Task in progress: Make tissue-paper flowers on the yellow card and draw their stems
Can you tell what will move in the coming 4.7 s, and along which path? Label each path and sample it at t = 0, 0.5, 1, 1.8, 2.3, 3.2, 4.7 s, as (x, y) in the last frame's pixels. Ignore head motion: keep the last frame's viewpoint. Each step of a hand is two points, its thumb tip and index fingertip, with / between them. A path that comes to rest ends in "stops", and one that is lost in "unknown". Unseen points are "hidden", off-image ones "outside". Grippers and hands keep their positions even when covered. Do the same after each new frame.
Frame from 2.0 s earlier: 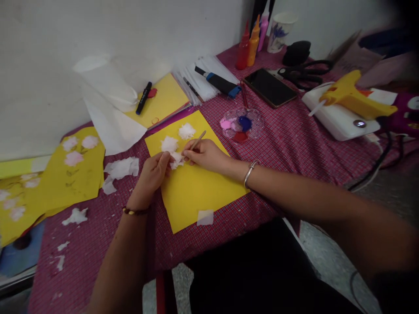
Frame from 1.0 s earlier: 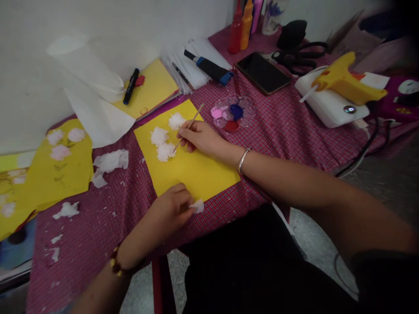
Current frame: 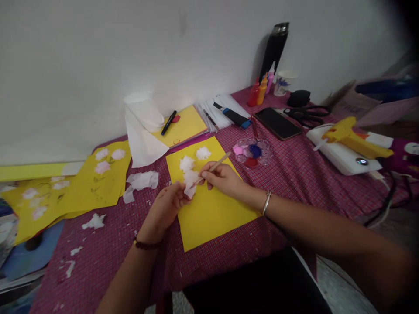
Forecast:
wooden craft stick: (213, 167) (216, 170) (216, 169) (219, 158) (215, 166) (206, 181) (216, 164)
white tissue square: (190, 189) (188, 182) (193, 184) (196, 183) (198, 182) (192, 183) hidden
white tissue square: (128, 196) (128, 196) (128, 196) (128, 196) (128, 196) (128, 196) (163, 189)
left hand: (185, 183)/(188, 190) (188, 186)/(184, 183) (190, 189)/(193, 183) (189, 174)/(188, 157) (192, 184)/(190, 179) (189, 182)/(188, 183) (165, 184)/(165, 183)
right hand: (199, 174)/(201, 176) (198, 176)/(197, 179) (199, 172)/(195, 180) (211, 155)/(207, 157) (203, 173)/(204, 176) (202, 183)/(197, 187) (206, 165)/(205, 168)

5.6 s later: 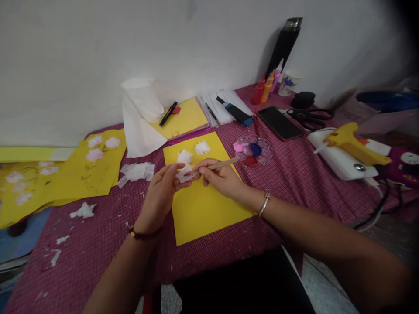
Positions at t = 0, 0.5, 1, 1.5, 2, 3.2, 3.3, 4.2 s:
left hand: (179, 165)/(183, 166) (184, 172)/(181, 168) (178, 175)/(184, 171) (188, 176)/(186, 174) (188, 170)/(190, 174) (188, 174)/(186, 178) (188, 174)/(186, 178) (174, 172)/(180, 169)
right hand: (199, 170)/(194, 173) (202, 162)/(198, 165) (202, 164)/(198, 165) (198, 167)/(196, 172) (197, 168)/(193, 166) (198, 170)/(198, 176) (198, 172)/(197, 177) (205, 162)/(206, 166)

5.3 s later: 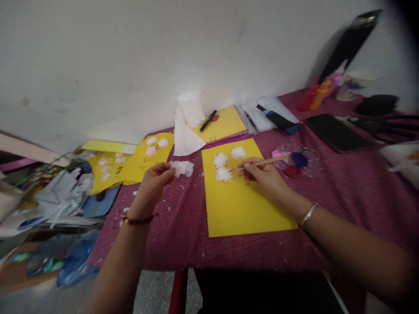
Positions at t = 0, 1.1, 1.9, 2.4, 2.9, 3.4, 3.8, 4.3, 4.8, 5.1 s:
wooden craft stick: (258, 163) (259, 170) (256, 165) (250, 164) (246, 168) (237, 178) (244, 172) (253, 164) (250, 165) (256, 164)
white tissue square: (175, 167) (222, 177) (235, 176) (231, 171) (226, 178) (222, 179) hidden hidden hidden hidden
white tissue square: hidden hidden hidden hidden hidden hidden hidden hidden (187, 167) (201, 161)
left hand: (174, 169)/(174, 172) (218, 173)/(218, 175) (230, 185)/(234, 182) (231, 175)/(234, 162) (219, 177)/(217, 180) (220, 175)/(217, 179) (220, 175)/(217, 179) (180, 155)/(181, 153) (194, 173)/(187, 175) (199, 163)/(196, 166)
right hand: (242, 165)/(240, 167) (237, 172)/(234, 173) (238, 167)/(233, 168) (244, 159)/(242, 163) (233, 171)/(232, 178) (229, 179)/(224, 182) (227, 188)/(224, 190) (242, 163)/(241, 169) (240, 164)/(240, 172) (244, 162)/(241, 164)

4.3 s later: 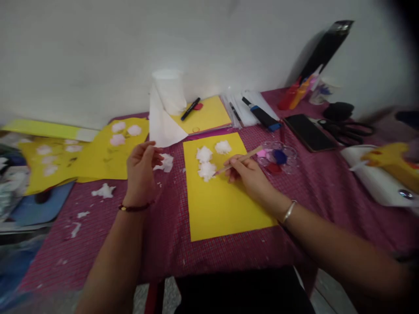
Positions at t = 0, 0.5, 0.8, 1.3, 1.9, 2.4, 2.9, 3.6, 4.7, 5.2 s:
wooden craft stick: (240, 160) (237, 161) (244, 161) (244, 166) (239, 169) (239, 171) (238, 164) (233, 159) (225, 173) (238, 161)
white tissue square: hidden (165, 161) (183, 156) (208, 171) (209, 172) (206, 173) (210, 173) hidden (208, 173) hidden
left hand: (156, 148)/(157, 145) (174, 169)/(165, 171) (181, 158)/(176, 162) (205, 172)/(199, 171) (207, 174)/(204, 168) (202, 169)/(200, 170) (207, 173)/(207, 172) (209, 182)/(208, 175) (204, 161)/(206, 172) (124, 152)/(127, 163)
right hand: (228, 159)/(227, 165) (226, 160)/(225, 168) (233, 159)/(228, 160) (229, 167)/(224, 168) (225, 170)/(218, 170) (223, 172)/(218, 171) (227, 162)/(220, 168) (232, 154)/(232, 162) (220, 172)/(219, 178) (235, 157)/(232, 163)

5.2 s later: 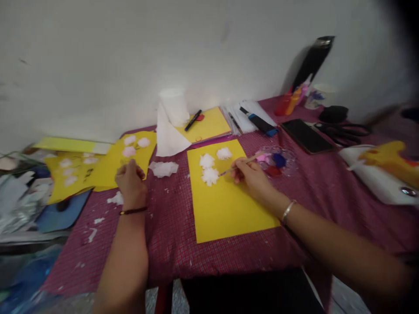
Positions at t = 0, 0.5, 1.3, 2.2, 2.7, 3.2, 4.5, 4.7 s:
small white tissue scrap: hidden hidden hidden hidden hidden hidden (170, 181) (201, 206)
small stack of tissue squares: hidden hidden hidden hidden (170, 178) (176, 183) stops
left hand: (136, 161)/(138, 171) (173, 173)/(176, 172) (154, 166)/(156, 165) (167, 165)/(165, 166) (171, 170)/(170, 174) (171, 184)/(173, 183) (173, 185)/(175, 177) (171, 183)/(172, 181)

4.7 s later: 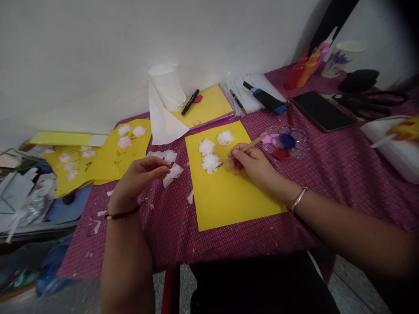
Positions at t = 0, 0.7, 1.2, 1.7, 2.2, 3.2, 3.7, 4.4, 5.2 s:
wooden craft stick: (242, 149) (241, 150) (241, 150) (241, 151) (239, 152) (241, 150) (240, 151) (237, 155) (247, 158)
white tissue square: hidden hidden hidden (185, 179) (185, 179) (185, 179) (184, 180) (183, 180) (202, 169)
left hand: (169, 172)/(170, 171) (174, 178)/(174, 176) (174, 174)/(169, 175) (174, 171)/(170, 167) (182, 190)/(175, 190) (173, 182)/(172, 188) (177, 189)/(180, 188) (174, 187)/(177, 190) (199, 174)/(195, 180)

